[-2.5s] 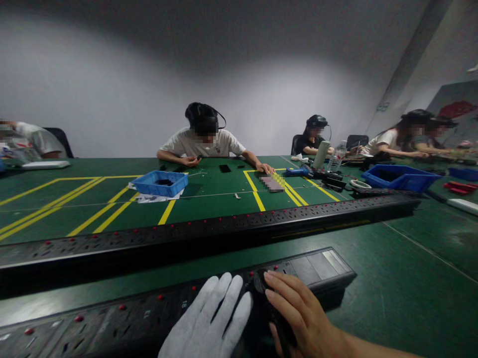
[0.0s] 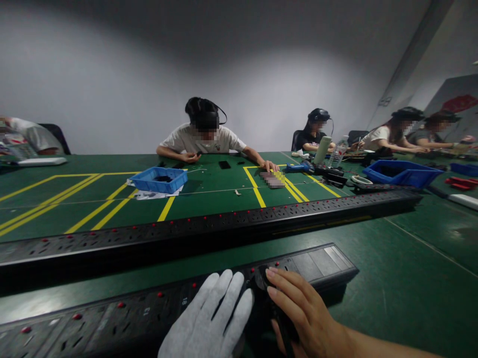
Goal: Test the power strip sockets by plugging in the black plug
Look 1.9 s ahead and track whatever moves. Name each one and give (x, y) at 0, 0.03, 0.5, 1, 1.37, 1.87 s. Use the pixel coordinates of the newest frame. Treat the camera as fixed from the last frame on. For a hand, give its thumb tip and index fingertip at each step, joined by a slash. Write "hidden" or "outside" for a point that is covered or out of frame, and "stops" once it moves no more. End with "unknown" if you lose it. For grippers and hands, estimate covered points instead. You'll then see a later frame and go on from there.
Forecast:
black plug with cord: (261, 279) (261, 279) (261, 279) (262, 275) (261, 287) (244, 270)
right hand: (288, 313)/(267, 292) (288, 313)/(267, 293) (287, 314)/(267, 294) (265, 286)/(260, 272) (271, 321)/(267, 316) (261, 294)/(258, 279)

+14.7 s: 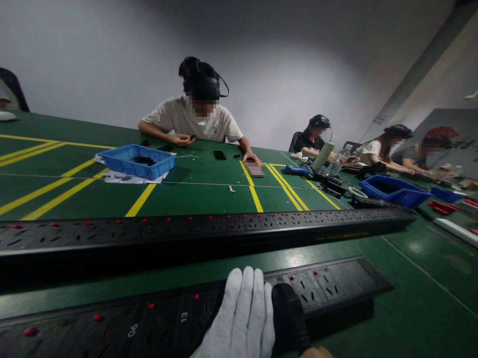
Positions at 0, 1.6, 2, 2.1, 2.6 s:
black plug with cord: hidden hidden (285, 294) (291, 299) (320, 323)
left hand: (272, 332)/(266, 287) (273, 329)/(267, 286) (272, 326)/(266, 286) (268, 326)/(258, 283) (242, 325)/(213, 272)

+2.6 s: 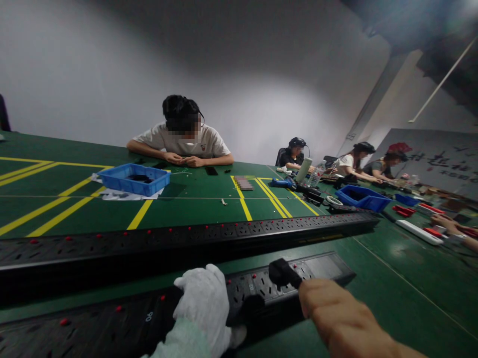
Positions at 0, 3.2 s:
black plug with cord: (281, 272) (233, 289)
right hand: outside (246, 347)/(238, 307)

